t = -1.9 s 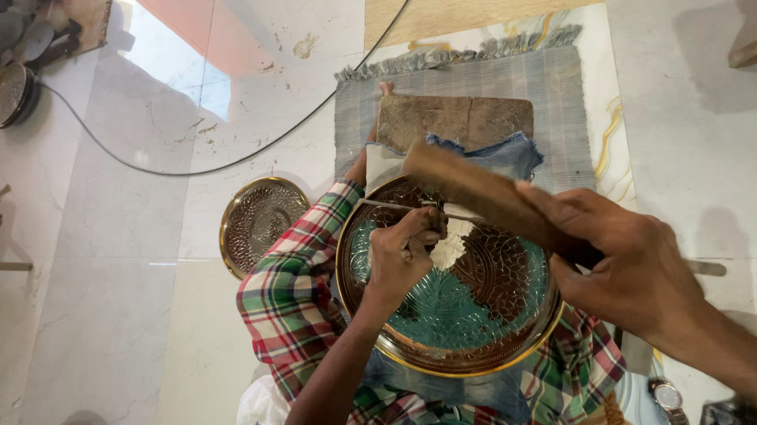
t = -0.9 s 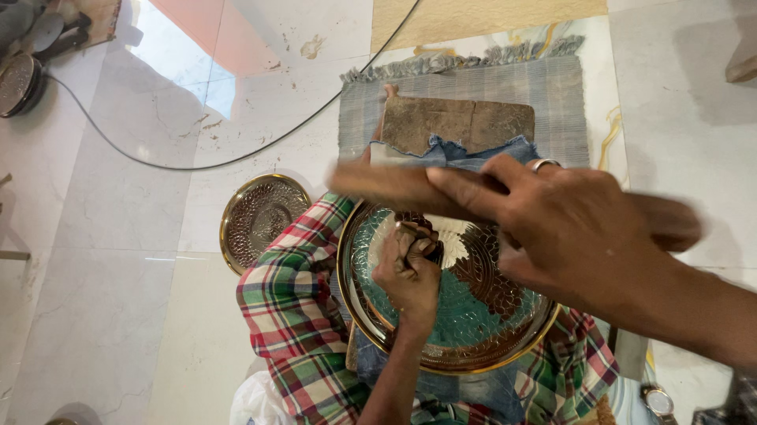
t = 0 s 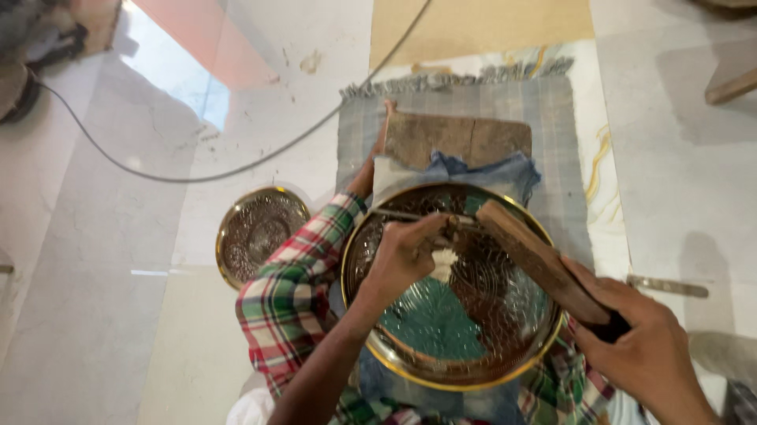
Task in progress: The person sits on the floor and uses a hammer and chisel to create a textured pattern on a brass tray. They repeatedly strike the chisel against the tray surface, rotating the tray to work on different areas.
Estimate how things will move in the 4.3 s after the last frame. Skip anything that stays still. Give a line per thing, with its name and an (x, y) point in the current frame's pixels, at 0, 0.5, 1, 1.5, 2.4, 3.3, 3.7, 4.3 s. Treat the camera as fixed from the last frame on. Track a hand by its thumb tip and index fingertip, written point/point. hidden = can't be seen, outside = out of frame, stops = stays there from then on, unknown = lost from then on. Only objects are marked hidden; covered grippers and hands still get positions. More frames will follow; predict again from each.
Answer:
wooden mallet stick: (556, 274) (559, 236) (565, 247) (532, 228) (523, 219) (574, 358) (590, 303) (538, 311)
small steel chisel: (433, 240) (431, 243) (433, 240) (425, 253) (423, 263) (400, 229) (405, 238) (416, 252)
left hand: (428, 243)/(449, 222) (429, 249)/(455, 221) (425, 252)/(451, 223) (423, 253)/(440, 226) (425, 251)/(427, 245) (413, 247)/(409, 228) (412, 250)/(414, 231) (406, 253)/(427, 224)
right hand: (574, 330)/(574, 263) (579, 286)/(581, 223) (574, 291)/(555, 222) (561, 265)/(530, 198) (528, 244)/(454, 207) (532, 369)/(550, 359) (557, 319)/(566, 302) (544, 354)/(557, 298)

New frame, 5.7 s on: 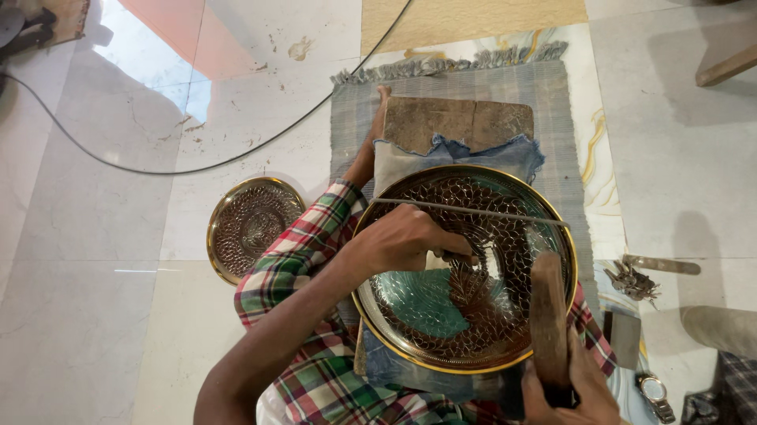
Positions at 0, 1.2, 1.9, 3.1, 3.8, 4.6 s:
wooden mallet stick: (550, 342) (530, 240) (527, 234) (538, 349) (530, 204) (532, 262)
small steel chisel: (447, 251) (417, 244) (424, 246) (428, 242) (407, 252) (411, 251)
left hand: (451, 261)/(475, 254) (413, 228)/(428, 209) (422, 244)/(445, 221) (425, 239)/(460, 234) (404, 244)/(418, 218) (411, 235)/(427, 220)
right hand: (528, 366)/(552, 320) (538, 276)/(529, 207) (545, 273)/(536, 209) (521, 375)/(557, 336) (549, 263)/(540, 197) (548, 308)/(544, 247)

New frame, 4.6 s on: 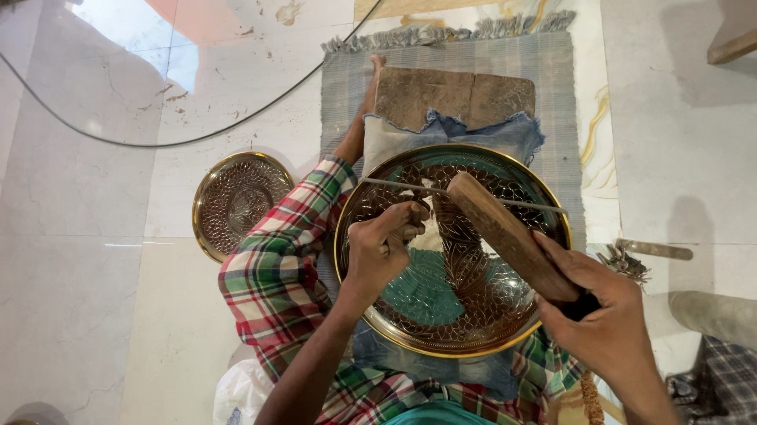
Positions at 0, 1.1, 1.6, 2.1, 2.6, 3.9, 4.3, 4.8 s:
wooden mallet stick: (526, 251) (515, 207) (540, 218) (509, 217) (517, 229) (539, 212) (566, 229) (568, 243)
small steel chisel: (399, 236) (414, 237) (409, 242) (412, 243) (409, 251) (424, 233) (420, 234) (418, 241)
left hand: (399, 219)/(416, 204) (405, 231)/(411, 206) (406, 238)/(412, 230) (403, 240)/(407, 216) (401, 245)/(411, 227) (421, 221)/(433, 217) (421, 224)/(435, 218) (429, 226)/(440, 224)
right hand: (540, 300)/(540, 236) (515, 242)/(458, 175) (530, 241)/(460, 185) (531, 253)/(466, 195) (523, 263)/(473, 192) (562, 245)/(499, 197) (552, 256)/(498, 193) (555, 271)/(516, 204)

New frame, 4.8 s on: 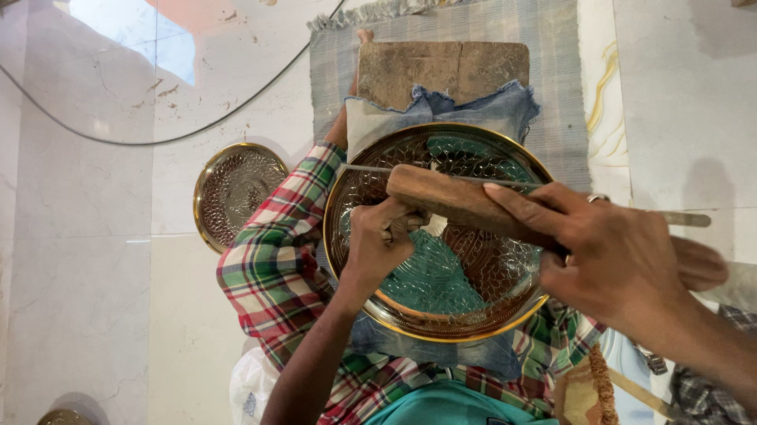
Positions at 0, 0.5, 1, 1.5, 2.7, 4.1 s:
wooden mallet stick: (556, 224) (546, 241) (534, 264) (521, 278) (504, 198) (498, 178)
left hand: (412, 213)/(422, 210) (397, 227)/(426, 212) (393, 236)/(424, 218) (387, 243)/(424, 223) (398, 204)/(414, 188) (389, 219)/(402, 188)
right hand: (544, 255)/(498, 185) (538, 276)/(510, 203) (526, 295)/(515, 232) (512, 308)/(511, 247) (530, 242)/(497, 170) (544, 234)/(500, 173)

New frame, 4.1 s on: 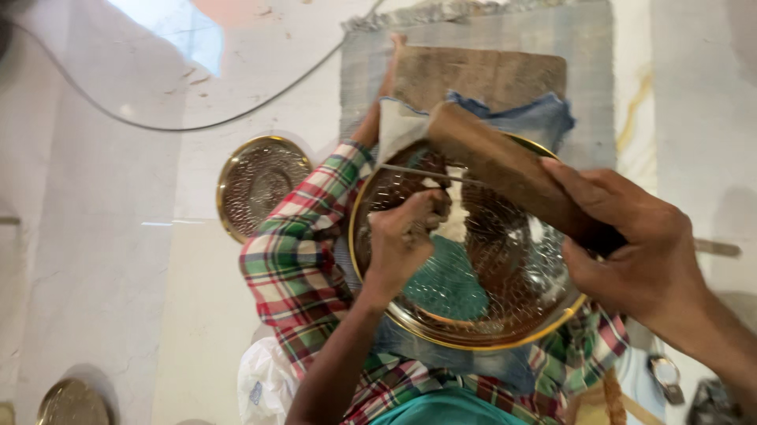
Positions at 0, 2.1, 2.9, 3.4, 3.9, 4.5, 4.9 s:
wooden mallet stick: (538, 189) (649, 286) (524, 229) (498, 206) (520, 210) (657, 288) (637, 293)
small steel chisel: (421, 226) (395, 222) (414, 235) (420, 233) (433, 226) (295, 272) (318, 298)
left hand: (421, 221)/(438, 192) (405, 218)/(404, 203) (414, 225)/(428, 196) (420, 218)/(436, 205) (429, 226)/(456, 211) (305, 274)/(307, 268) (337, 294)/(331, 286)
right hand: (580, 248)/(541, 184) (554, 325)/(574, 271) (538, 302)/(552, 224) (574, 251)/(509, 187) (543, 277)/(545, 215) (581, 318)/(598, 309) (563, 319)/(583, 311)

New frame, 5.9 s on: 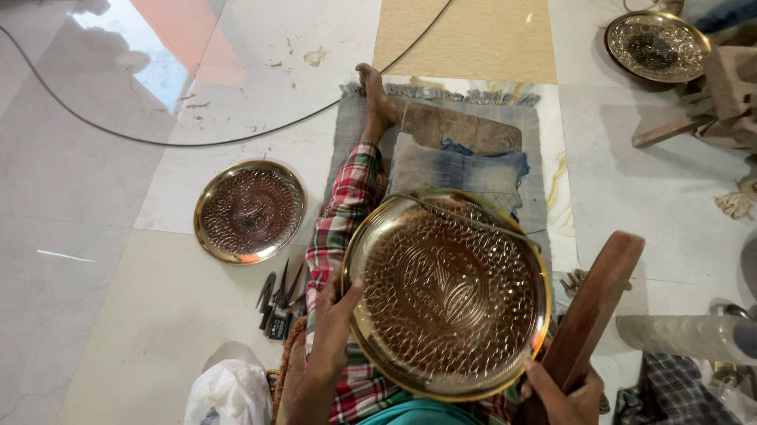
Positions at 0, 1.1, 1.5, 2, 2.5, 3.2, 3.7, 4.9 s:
large engraved brass tray: (447, 295) (453, 269) (454, 238) (453, 236) (456, 239) (464, 235) (457, 231) (457, 231)
wooden mallet stick: (585, 328) (613, 265) (566, 164) (556, 284) (556, 280) (559, 295) hidden (553, 313)
small steel chisel: (338, 287) (374, 321) (364, 304) (370, 261) (373, 270) (386, 242) (290, 290) hidden
left hand: (356, 280)/(350, 266) (394, 329)/(387, 315) (383, 298)/(381, 307) (387, 252)/(372, 278) (391, 265)/(382, 267) (402, 243)/(405, 227) (295, 293)/(291, 276) (444, 205)/(447, 174)
right hand: (531, 364)/(541, 348) (553, 296)/(567, 278) (539, 204)/(548, 185) (513, 304)/(523, 301) (519, 307)/(527, 307) (522, 309)/(528, 296) (484, 307)/(487, 299) (533, 326)/(537, 324)

